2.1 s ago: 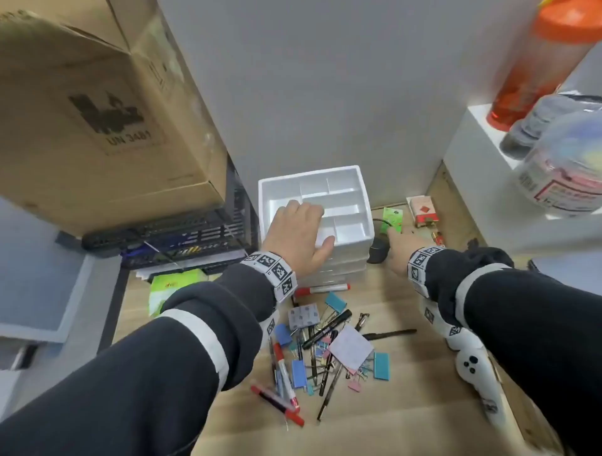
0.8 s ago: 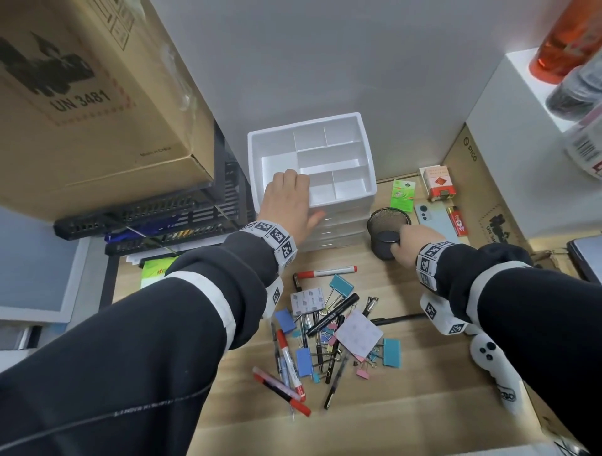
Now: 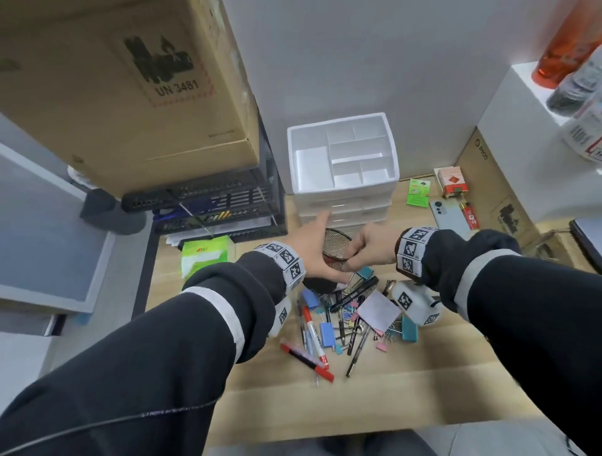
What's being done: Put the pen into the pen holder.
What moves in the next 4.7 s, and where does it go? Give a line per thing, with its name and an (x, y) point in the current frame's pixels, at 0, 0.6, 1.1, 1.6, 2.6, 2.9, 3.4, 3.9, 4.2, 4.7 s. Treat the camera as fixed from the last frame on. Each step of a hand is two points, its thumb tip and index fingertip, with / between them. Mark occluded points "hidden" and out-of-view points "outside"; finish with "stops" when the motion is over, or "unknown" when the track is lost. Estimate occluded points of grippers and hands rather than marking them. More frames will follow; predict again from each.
black mesh pen holder: (330, 259) (287, 295) (256, 314) (214, 335) (239, 340) (242, 341) (254, 327) (261, 318) (260, 316) (255, 320)
thick black marker: (355, 293) (355, 293) (335, 294) (263, 303) (284, 338) (284, 344) (293, 277) (282, 304) (279, 305) (273, 314)
red and black pen: (307, 362) (307, 362) (307, 362) (307, 362) (308, 363) (303, 312) (276, 296) (264, 302) (261, 300) (257, 306)
left hand: (349, 281)/(329, 214) (303, 317)/(284, 251) (269, 333)/(249, 270) (223, 355)/(205, 317) (247, 368)/(238, 320) (248, 369)/(239, 323) (259, 352)/(250, 306) (275, 331)/(260, 287) (269, 336)/(255, 291) (258, 345)/(249, 303)
right hand: (342, 269)/(345, 266) (358, 292)/(344, 287) (343, 297)/(340, 295) (272, 302)/(260, 303) (284, 359)/(292, 341) (285, 349)/(292, 345) (270, 274)/(268, 279) (257, 282)/(260, 280) (271, 277)/(269, 275) (305, 334)/(308, 326)

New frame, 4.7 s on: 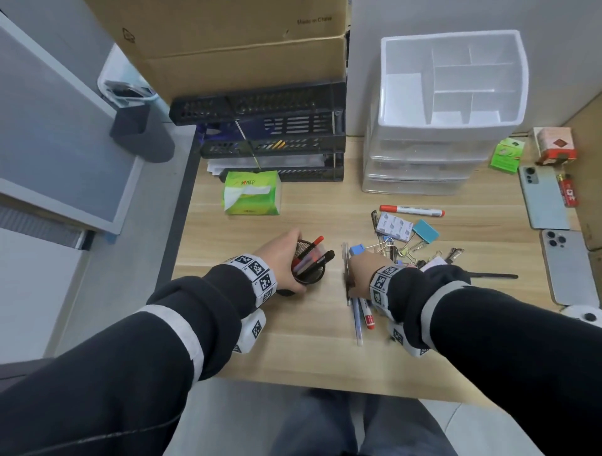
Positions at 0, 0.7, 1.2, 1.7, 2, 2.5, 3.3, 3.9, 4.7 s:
black mesh pen holder: (305, 266) (301, 266) (301, 265) (302, 266) (298, 257) (332, 243) (367, 229) (390, 232) (372, 230)
thick black marker: (318, 263) (314, 262) (314, 262) (316, 260) (314, 248) (339, 240) (381, 227) (407, 231) (388, 227)
red and black pen: (308, 251) (303, 250) (303, 250) (302, 249) (300, 239) (329, 230) (377, 213) (402, 217) (382, 213)
bunch of red-capped marker and clear pens: (360, 303) (340, 279) (336, 276) (334, 287) (334, 254) (346, 195) (400, 231) (434, 236) (409, 231)
bunch of black pens: (493, 275) (493, 275) (493, 275) (493, 275) (493, 275) (485, 273) (473, 270) (485, 275) (458, 246)
pale pink sticky note pad: (435, 264) (435, 264) (435, 264) (435, 264) (435, 264) (435, 264) (435, 264) (435, 264) (443, 273)
left hand: (306, 292)/(299, 247) (306, 292)/(296, 245) (305, 290)/(296, 243) (307, 288)/(296, 241) (310, 279)/(291, 239) (339, 265)/(327, 220) (366, 254)/(367, 207) (388, 258)/(391, 211) (368, 255)/(371, 208)
right hand: (356, 289)/(359, 281) (354, 292)/(353, 276) (340, 265)/(345, 261) (339, 266)/(337, 252) (332, 238)/(339, 230) (331, 190)/(339, 177) (474, 262)/(470, 252) (486, 286)/(480, 280) (455, 264)/(449, 264)

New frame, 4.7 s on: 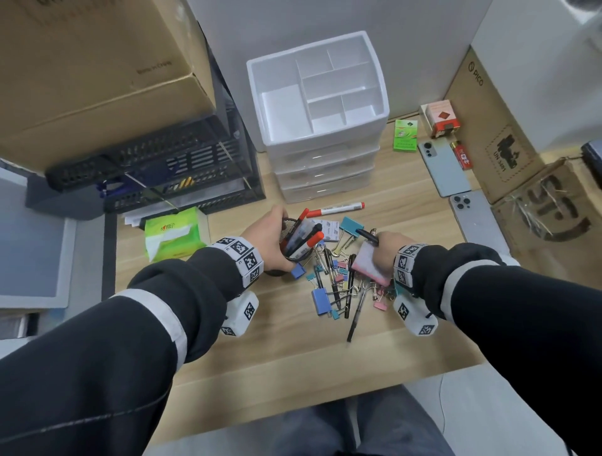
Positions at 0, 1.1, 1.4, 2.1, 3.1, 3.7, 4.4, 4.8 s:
black mesh pen holder: (293, 244) (275, 250) (270, 258) (279, 254) (268, 274) (263, 287) (267, 284) (269, 281)
thick black marker: (308, 236) (290, 240) (284, 247) (293, 245) (283, 264) (277, 277) (281, 275) (285, 270)
red and black pen: (296, 226) (277, 232) (271, 239) (280, 236) (269, 256) (263, 269) (268, 266) (271, 262)
bunch of red-capped marker and clear pens: (307, 245) (289, 252) (283, 258) (292, 255) (282, 275) (275, 288) (279, 285) (282, 282)
bunch of black pens: (371, 238) (358, 231) (357, 231) (377, 223) (357, 259) (341, 260) (343, 254) (349, 243)
pale pink sticky note pad: (371, 264) hidden hidden hidden (403, 248) stops
left hand: (296, 269)/(288, 223) (282, 274)/(268, 232) (276, 281)/(262, 239) (284, 280)/(271, 234) (274, 299)/(261, 254) (268, 312)/(255, 265) (271, 309)/(259, 261) (274, 305)/(261, 258)
right hand: (381, 251)/(378, 251) (364, 251)/(370, 248) (363, 252)/(367, 252) (374, 224)/(379, 239) (362, 260)/(369, 272) (347, 270)/(355, 272) (349, 268)/(358, 262) (348, 245)/(357, 255)

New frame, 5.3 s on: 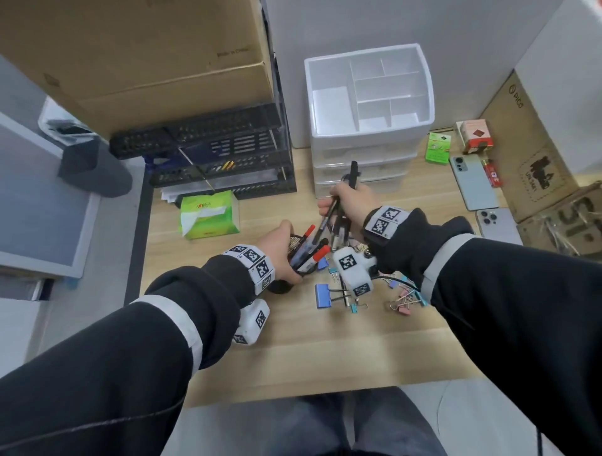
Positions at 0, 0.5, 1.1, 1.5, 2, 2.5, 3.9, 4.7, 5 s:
bunch of red-capped marker and clear pens: (314, 259) (300, 255) (286, 243) (282, 249) (279, 246) (280, 244) (283, 246) stops
bunch of black pens: (341, 205) (314, 231) (304, 249) (302, 255) (299, 252) (299, 248) (302, 252) stops
small bunch of black gel pens: (349, 263) (349, 263) (349, 263) (350, 255) (350, 247) (343, 239) (332, 248) (331, 243) (331, 242)
left hand: (304, 284)/(292, 240) (309, 284)/(296, 242) (299, 272)/(287, 239) (299, 276)/(284, 243) (296, 273)/(281, 236) (297, 272)/(280, 237) (300, 274)/(282, 240) stops
right hand: (333, 192)/(332, 192) (296, 217)/(300, 209) (351, 216)/(347, 221) (354, 267)/(357, 261) (352, 257)/(357, 255) (349, 254)/(349, 246) (340, 266)/(347, 265) (344, 264)/(348, 261) (337, 261)/(345, 260)

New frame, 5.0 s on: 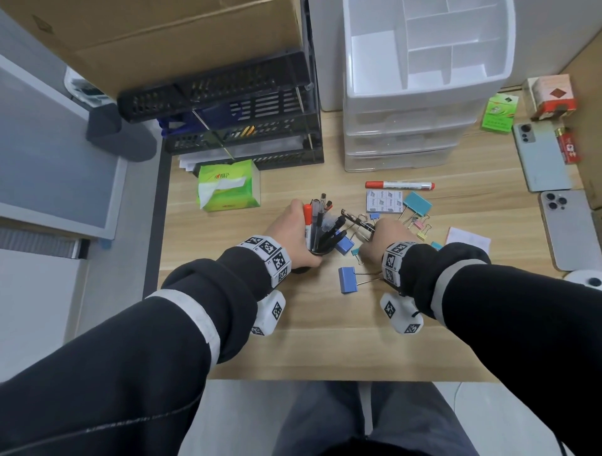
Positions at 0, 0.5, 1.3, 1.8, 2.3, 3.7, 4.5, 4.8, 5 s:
black mesh pen holder: (318, 243) (325, 243) (323, 246) (319, 239) (328, 229) (326, 238) (331, 221) stops
bunch of red-capped marker and clear pens: (309, 226) (317, 223) (321, 219) (312, 208) (319, 206) (319, 215) (323, 198) stops
bunch of black pens: (329, 234) (339, 234) (337, 228) (337, 217) (345, 213) (343, 227) (349, 208) stops
small bunch of black gel pens: (360, 222) (390, 161) (333, 210) (329, 206) (336, 202) (334, 215) (339, 194) stops
clear pen with black cap: hidden hidden (356, 238) (425, 304) (425, 304) (354, 196) (353, 180) stops
white marker with red cap: (400, 185) (400, 185) (400, 185) (400, 185) (400, 185) hidden (397, 184) (395, 186) (395, 172)
left hand: (323, 259)/(306, 220) (332, 260)/(316, 220) (346, 254)/(325, 202) (335, 244)/(312, 204) (339, 242)/(320, 200) (339, 256)/(321, 212) (340, 235)/(324, 193) stops
right hand: (365, 244)/(374, 243) (380, 164)/(376, 164) (322, 166)/(324, 175) (385, 166)/(385, 168) (401, 271)/(408, 268) (362, 167)/(367, 161) (428, 197)/(420, 187) (424, 194)/(417, 191) (413, 185)/(411, 187)

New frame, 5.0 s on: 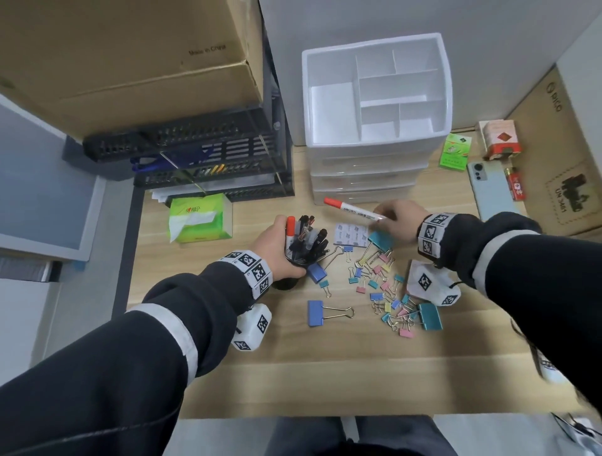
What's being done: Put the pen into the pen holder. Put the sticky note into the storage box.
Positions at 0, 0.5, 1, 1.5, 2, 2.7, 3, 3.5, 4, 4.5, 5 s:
black mesh pen holder: (299, 258) (298, 265) (307, 270) (336, 256) (411, 243) (440, 172) (436, 158) (435, 166) stops
bunch of red-capped marker and clear pens: (290, 235) (287, 243) (298, 244) (333, 221) (422, 207) (440, 145) (440, 133) (452, 127) stops
bunch of black pens: (316, 246) (314, 258) (323, 265) (362, 238) (447, 228) (461, 147) (453, 133) (457, 147) stops
small bunch of black gel pens: (305, 231) (301, 237) (313, 237) (351, 218) (438, 207) (454, 143) (450, 124) stops
white marker with red cap: (357, 210) (325, 240) (309, 260) (345, 235) (425, 227) (446, 171) (439, 154) stops
pale pink sticky note pad: (420, 275) (420, 275) (420, 275) (420, 275) (420, 275) (420, 275) (420, 275) (428, 281) (421, 284) (421, 275) (385, 236)
left hand: (307, 272)/(293, 232) (307, 281)/(291, 238) (319, 285)/(301, 242) (353, 269)/(337, 216) (428, 267)/(420, 203) (363, 215)/(357, 203) (341, 216)/(332, 205) (339, 240)/(331, 218) (352, 248)/(351, 224) (348, 251)/(342, 233) (343, 237)/(346, 230)
right hand: (375, 222)/(373, 223) (353, 230)/(345, 224) (314, 250)/(312, 246) (362, 247)/(363, 222) (417, 256)/(423, 222) (432, 182)/(446, 154) (425, 165)/(449, 138) (423, 268)/(430, 245) (418, 298)/(429, 262) (430, 283)/(427, 269) (390, 243)/(382, 212)

